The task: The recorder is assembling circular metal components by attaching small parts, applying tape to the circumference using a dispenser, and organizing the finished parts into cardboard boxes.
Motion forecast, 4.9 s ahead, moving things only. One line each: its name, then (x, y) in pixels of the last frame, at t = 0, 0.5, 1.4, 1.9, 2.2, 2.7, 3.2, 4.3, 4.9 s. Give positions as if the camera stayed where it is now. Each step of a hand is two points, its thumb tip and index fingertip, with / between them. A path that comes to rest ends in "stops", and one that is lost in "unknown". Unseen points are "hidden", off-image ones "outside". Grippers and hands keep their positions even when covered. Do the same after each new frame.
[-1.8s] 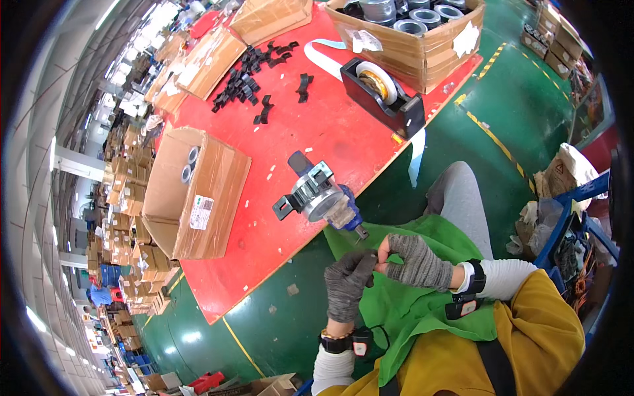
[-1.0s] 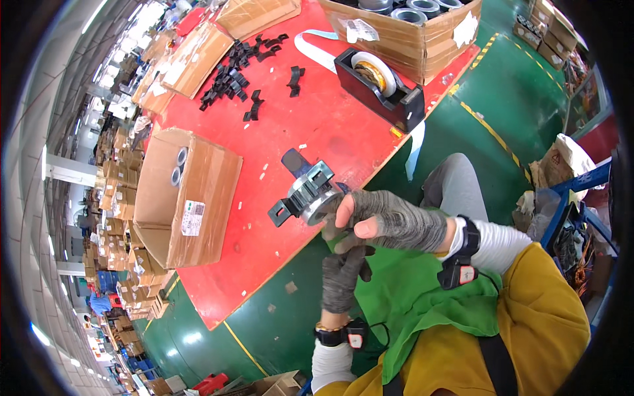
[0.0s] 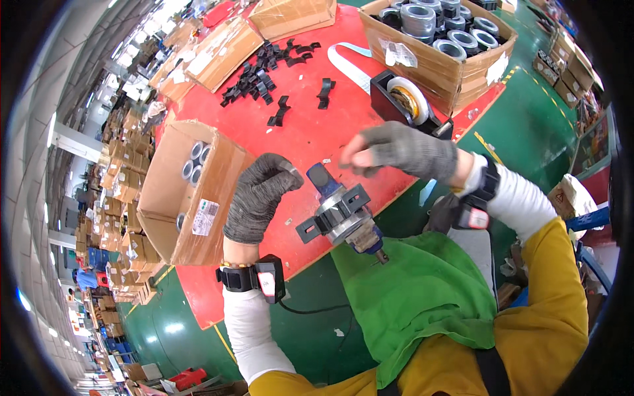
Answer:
metal ring with black bracket: (340, 214) (340, 214) (339, 215) (345, 208) (471, 157) (488, 4) (489, 32) hidden hidden
left hand: (290, 176)/(289, 168) (277, 183)/(282, 173) (346, 210)/(324, 203) (343, 208)/(320, 188) (448, 176)/(449, 120) (293, 274)/(279, 252) (287, 266)/(273, 242) (420, 121)/(391, 114) (387, 101)/(367, 102)
right hand: (357, 156)/(349, 163) (328, 214)/(322, 204) (370, 280)/(359, 268) (412, 246)/(409, 183) (475, 193)/(471, 124) outside/(486, 9) (465, 6)/(470, 15) (545, 96)/(546, 99) (564, 183)/(562, 183)

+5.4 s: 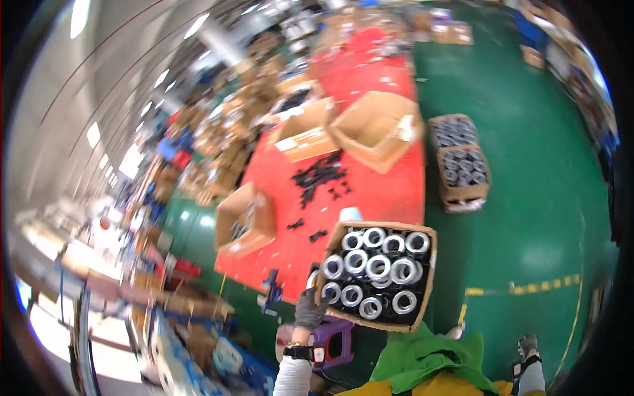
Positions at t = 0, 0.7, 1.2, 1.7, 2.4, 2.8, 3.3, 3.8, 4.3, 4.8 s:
empty cardboard box with torn white label: (377, 130) (377, 130) (377, 127) (376, 138) (291, 192) (290, 211) (290, 211) (290, 211) (290, 211) (296, 214)
left hand: (325, 299)/(314, 287) (312, 344)/(299, 338) (373, 383)/(370, 383) (406, 368)/(402, 368) (401, 359)/(394, 359) (390, 355)/(385, 353) (329, 327)/(326, 324) (313, 234)/(316, 230) (348, 203)/(350, 219) (304, 172)/(307, 167)
right hand: (519, 340)/(520, 339) (429, 179)/(421, 155) (398, 151)/(390, 143) (387, 169)/(383, 163) (318, 201)/(312, 197) (394, 198)/(386, 193) (458, 251)/(454, 246) (456, 314)/(457, 310) (474, 328)/(475, 327) (465, 334)/(464, 335)

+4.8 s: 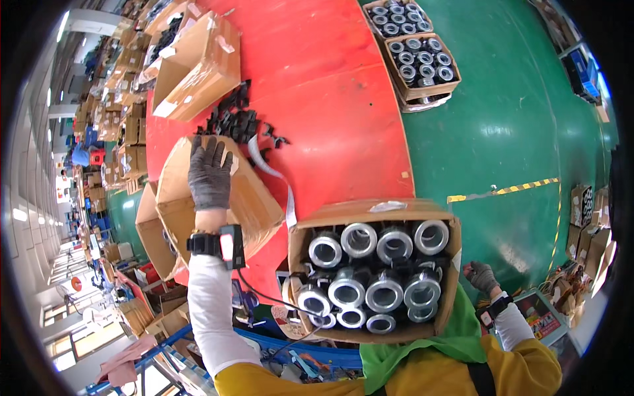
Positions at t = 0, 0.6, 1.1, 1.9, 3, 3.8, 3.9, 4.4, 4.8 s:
large cardboard box full of assembled metal rings: (374, 272) (377, 258) (379, 265) (373, 197) (375, 191) (371, 191) (370, 185) (350, 138) (354, 119)
left hand: (197, 152)/(200, 138) (306, 311)/(299, 296) (314, 299)/(295, 279) (287, 264)/(291, 236) (305, 257)/(295, 242) (297, 232)/(292, 221) (290, 228)/(284, 218) (273, 189)/(274, 183) (267, 184)/(266, 179)
right hand: (467, 269)/(466, 269) (456, 293)/(453, 281) (451, 298)/(455, 281) (457, 199)/(464, 184) (454, 202)/(462, 185) (461, 187)/(465, 176) (457, 181)/(461, 171) (436, 134)/(441, 125) (427, 123)/(433, 111)

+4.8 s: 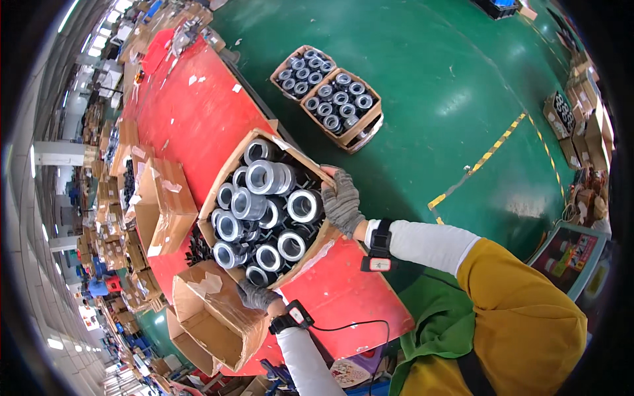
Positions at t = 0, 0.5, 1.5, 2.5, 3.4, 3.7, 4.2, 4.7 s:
large cardboard box full of assembled metal rings: (269, 213) (267, 210) (229, 159) (181, 116) (158, 109) (156, 109) (153, 119) (153, 122)
left hand: (240, 281)/(240, 276) (239, 276)/(241, 273) (215, 220)/(212, 219) (166, 159)/(167, 164) (153, 135)/(150, 143) (149, 130)/(145, 139) (140, 142)/(138, 143) (133, 146)/(130, 149)
right hand: (326, 185)/(325, 171) (326, 184)/(326, 168) (278, 97)/(276, 92) (212, 65)/(212, 64) (176, 60)/(177, 59) (172, 61)/(172, 62) (162, 76)/(163, 77) (157, 81)/(159, 83)

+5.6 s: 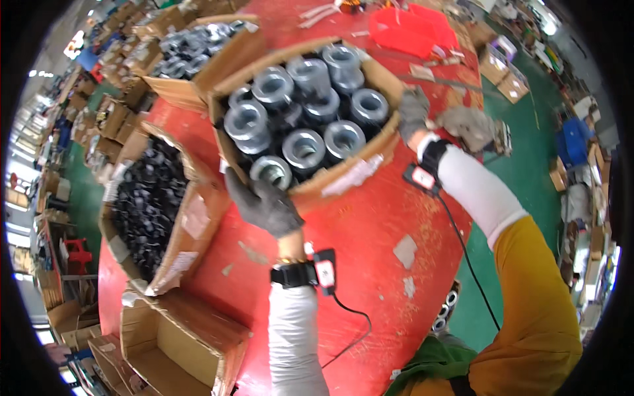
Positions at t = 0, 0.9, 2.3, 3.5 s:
large cardboard box full of assembled metal rings: (307, 119) (284, 93) (276, 78) (359, 106)
left hand: (252, 182)/(229, 169) (280, 160)/(246, 158) (272, 143)/(246, 145) outside
right hand: (403, 88)/(401, 87) (354, 52)/(351, 53) (423, 181)/(424, 186) (494, 306)/(492, 305)

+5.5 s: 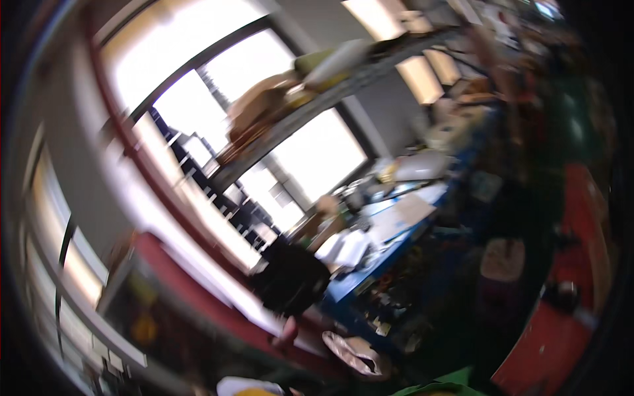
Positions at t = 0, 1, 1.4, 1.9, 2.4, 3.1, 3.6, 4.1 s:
left hand: (321, 363)/(325, 363) (442, 243)/(443, 245) (511, 247)/(512, 248) (435, 220)/(436, 217) (509, 163)/(509, 165) (473, 232)/(474, 237) (485, 234)/(486, 240) (527, 198)/(531, 205)

